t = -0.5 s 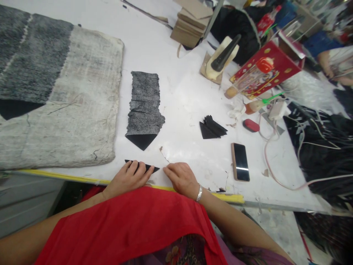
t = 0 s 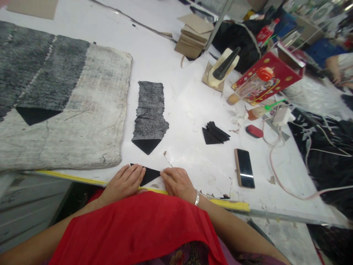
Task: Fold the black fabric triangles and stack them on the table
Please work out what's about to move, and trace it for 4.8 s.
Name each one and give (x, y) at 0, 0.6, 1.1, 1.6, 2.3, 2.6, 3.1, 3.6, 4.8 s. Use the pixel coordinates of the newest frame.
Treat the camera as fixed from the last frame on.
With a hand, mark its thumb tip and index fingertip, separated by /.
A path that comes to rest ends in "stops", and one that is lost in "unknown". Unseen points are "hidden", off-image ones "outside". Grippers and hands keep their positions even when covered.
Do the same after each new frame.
black fabric triangle: (148, 175) (189, 146) (207, 137) stops
black fabric triangle: (147, 146) (150, 145) (150, 143) (114, 132) (142, 171) stops
left hand: (138, 182)/(145, 173) (142, 156)/(151, 153) (142, 145)/(145, 144) (109, 152)/(114, 143) (137, 173)/(139, 166) (137, 173)/(138, 165) (136, 173)/(138, 165) (134, 173)/(135, 166) (137, 174)/(141, 164)
right hand: (163, 182)/(159, 175) (203, 156)/(198, 150) (173, 151)/(166, 147) (155, 147)/(149, 144) (142, 163)/(146, 161) (143, 163)/(145, 159) (142, 165)/(140, 162) (143, 169)/(139, 162) (150, 173)/(145, 167)

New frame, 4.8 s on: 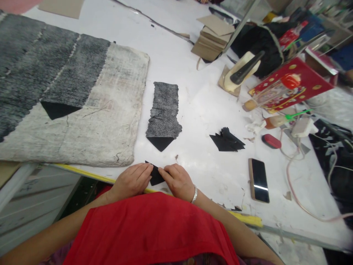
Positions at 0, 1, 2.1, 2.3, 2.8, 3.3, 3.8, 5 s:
black fabric triangle: (155, 175) (160, 174) (157, 170) (157, 170) (157, 170) (155, 174) (157, 178) (221, 143)
left hand: (149, 176)/(155, 167) (164, 187)/(164, 171) (170, 192)/(172, 175) (169, 193)/(172, 175) (168, 195)/(171, 176) (158, 188)/(161, 171) (164, 167)/(163, 159) (157, 139)/(158, 138)
right hand: (163, 177)/(158, 169) (175, 181)/(170, 173) (181, 189)/(176, 180) (179, 189)/(175, 180) (178, 187)/(175, 177) (165, 189)/(167, 174) (171, 189)/(171, 180) (173, 151)/(167, 145)

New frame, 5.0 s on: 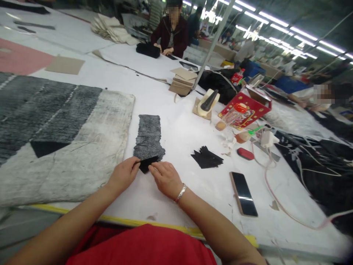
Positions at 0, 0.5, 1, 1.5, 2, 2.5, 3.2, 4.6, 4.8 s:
black fabric triangle: (148, 163) (147, 186) (142, 196) (141, 196) (140, 197) (139, 197) (142, 198) (145, 196) (145, 197)
left hand: (140, 164)/(141, 162) (133, 196)/(139, 195) (131, 201)/(136, 194) (132, 200)/(135, 192) (133, 199)/(135, 191) (135, 197)/(135, 185) (136, 198)/(139, 185) (149, 211)/(151, 195) (150, 212)/(152, 196)
right hand: (155, 173)/(149, 168) (156, 166)/(151, 162) (141, 190)/(143, 186) (142, 187)/(140, 184) (141, 191)/(138, 188) (139, 194)/(137, 189) (150, 198)/(146, 192) (158, 206)/(155, 201) (160, 208)/(156, 203)

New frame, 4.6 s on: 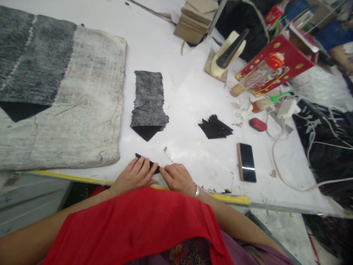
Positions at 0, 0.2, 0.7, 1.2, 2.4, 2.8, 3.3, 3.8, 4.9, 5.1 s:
black fabric triangle: (149, 165) (149, 165) (148, 166) (148, 166) (157, 177) (210, 133) stops
black fabric triangle: (147, 132) (147, 132) (147, 132) (147, 132) hidden (150, 128) (99, 112) (144, 164) (141, 164) (140, 164)
right hand: (163, 174)/(160, 169) (165, 176)/(161, 171) (173, 179)/(168, 173) (161, 179)/(160, 168) (167, 175)/(170, 173) (195, 134)/(189, 130) (158, 135)/(152, 132) (143, 158)/(145, 154) (142, 160)/(139, 155) (142, 161)/(139, 156)

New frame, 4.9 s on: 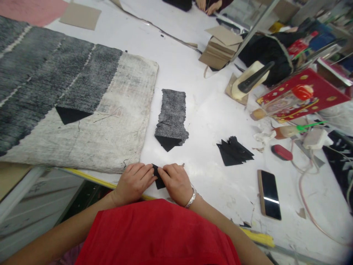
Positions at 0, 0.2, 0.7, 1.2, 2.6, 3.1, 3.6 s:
black fabric triangle: (158, 177) (157, 177) (157, 178) (161, 179) (167, 178) (173, 180) (163, 178)
left hand: (153, 177)/(154, 170) (153, 176)/(152, 171) (152, 179)/(152, 164) (152, 178)/(156, 174) (171, 196)/(173, 177) (173, 196)/(176, 177) (177, 202)/(177, 178)
right hand: (161, 175)/(158, 169) (160, 176)/(157, 170) (160, 176)/(157, 170) (170, 179)/(165, 173) (188, 191)/(183, 185) (184, 190)/(175, 181) (183, 191)/(171, 182)

